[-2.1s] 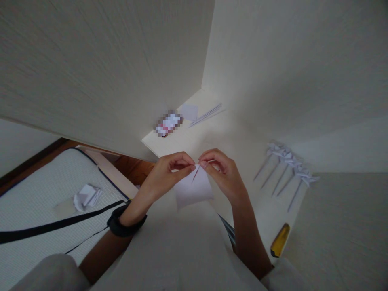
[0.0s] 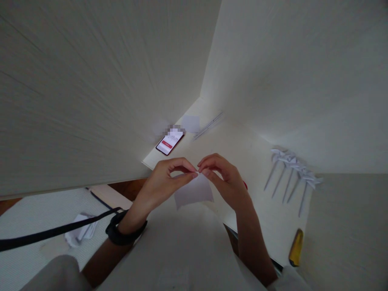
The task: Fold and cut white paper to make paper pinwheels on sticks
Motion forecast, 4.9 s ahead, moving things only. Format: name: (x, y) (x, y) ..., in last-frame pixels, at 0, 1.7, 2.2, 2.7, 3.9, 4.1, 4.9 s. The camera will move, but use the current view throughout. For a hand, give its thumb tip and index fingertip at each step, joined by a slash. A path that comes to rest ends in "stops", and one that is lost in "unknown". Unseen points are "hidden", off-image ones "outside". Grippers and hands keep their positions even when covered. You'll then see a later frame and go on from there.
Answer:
white square pinwheel paper: (194, 189) (193, 191) (196, 190) (193, 186) (191, 187) (196, 190) (225, 212)
right hand: (202, 169)/(200, 173) (199, 171)/(199, 174) (206, 169)/(203, 172) (199, 172)/(200, 175) (200, 171)/(202, 173) (206, 172)/(208, 175) (230, 190)/(230, 193)

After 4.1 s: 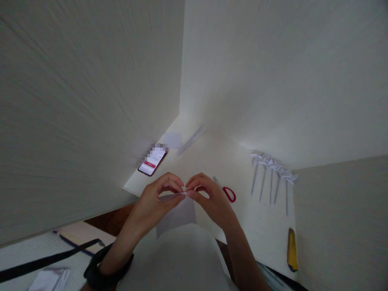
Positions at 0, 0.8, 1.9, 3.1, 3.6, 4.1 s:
white square pinwheel paper: (177, 212) (207, 231) (218, 237) (219, 232) (223, 229) (223, 234)
left hand: (185, 193)/(182, 191) (211, 209)/(207, 206) (226, 213)/(225, 210) (230, 205)/(228, 209) stops
right hand: (186, 191)/(188, 193) (210, 205)/(209, 209) (225, 213)/(226, 218) (229, 208)/(231, 207) (231, 211)/(230, 211) (233, 210)/(230, 211)

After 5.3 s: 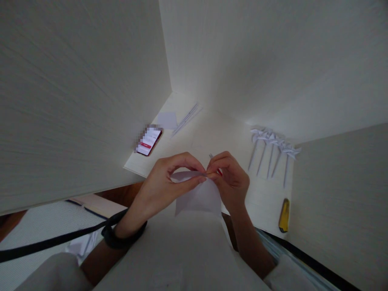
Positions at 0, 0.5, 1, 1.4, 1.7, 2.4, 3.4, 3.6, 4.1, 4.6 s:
white square pinwheel paper: (198, 195) (198, 197) (199, 190) (199, 192) (201, 193) (198, 191) (199, 195) (202, 194) (200, 190) (200, 186)
left hand: (206, 176)/(205, 175) (205, 174)/(204, 173) (199, 169)/(199, 168) (201, 165)/(200, 166) (201, 165)/(200, 166) (200, 166)/(196, 166) (202, 168)/(202, 165) (203, 169)/(203, 165) (200, 167)/(205, 164) unknown
right hand: (207, 171)/(207, 175) (205, 170)/(207, 173) (220, 161)/(219, 158) (221, 175)/(223, 171) (221, 173)/(223, 169) (206, 177)/(213, 172) (208, 176)/(216, 172) (209, 175)/(218, 172) (216, 178)/(217, 173) (209, 173)/(218, 172)

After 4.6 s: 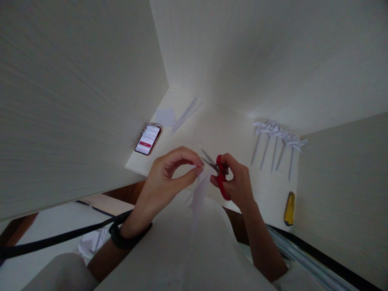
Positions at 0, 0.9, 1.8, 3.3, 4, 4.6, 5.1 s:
white square pinwheel paper: (200, 189) (201, 182) (196, 174) (203, 177) (203, 159) (201, 157) (198, 152)
right hand: (209, 173)/(220, 172) (220, 166)/(223, 164) (218, 159)/(218, 158) (208, 149)/(206, 153) (207, 158)/(203, 159) (206, 157)/(202, 157) (208, 154)/(208, 154)

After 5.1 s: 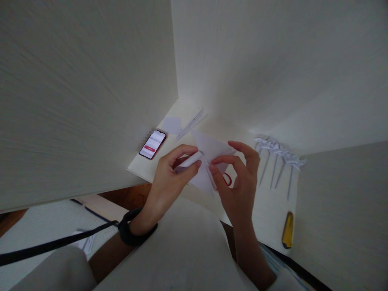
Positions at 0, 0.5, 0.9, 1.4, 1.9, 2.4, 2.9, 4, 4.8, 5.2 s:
white square pinwheel paper: (204, 161) (205, 158) (204, 159) (202, 158) (203, 158) (205, 165) (208, 165) (204, 166) (202, 170) (202, 170)
left hand: (202, 160)/(201, 154) (203, 161)/(200, 154) (203, 160)/(200, 156) (201, 160)/(199, 152) (199, 160)/(199, 153) (200, 166)/(201, 162) (205, 166)/(208, 161) (204, 167)/(202, 157) (203, 170)/(201, 158) (202, 174)/(201, 154)
right hand: (213, 164)/(214, 164) (212, 161)/(212, 164) (211, 162)/(212, 164) (227, 158)/(229, 147) (235, 158)/(224, 157) (224, 162)/(213, 161) (213, 168)/(211, 159) (207, 164)/(206, 164) (204, 164)/(204, 166) (207, 164)/(206, 162)

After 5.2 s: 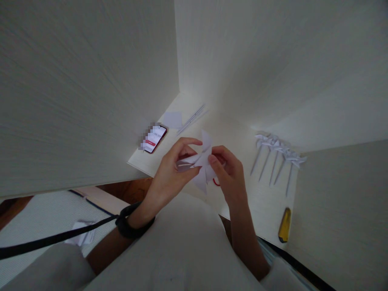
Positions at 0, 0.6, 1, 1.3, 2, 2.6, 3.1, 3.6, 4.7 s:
left hand: (202, 165)/(202, 146) (204, 164)/(200, 151) (197, 162)/(200, 152) (198, 163)/(200, 152) (201, 164)/(203, 152) (201, 163)/(203, 158) stops
right hand: (208, 155)/(207, 154) (194, 177)/(193, 164) (206, 169)/(205, 158) (200, 179)/(198, 167) (205, 174)/(207, 163) (229, 171)/(215, 152) (234, 161)/(214, 156) (223, 176)/(209, 154) (197, 177)/(198, 148)

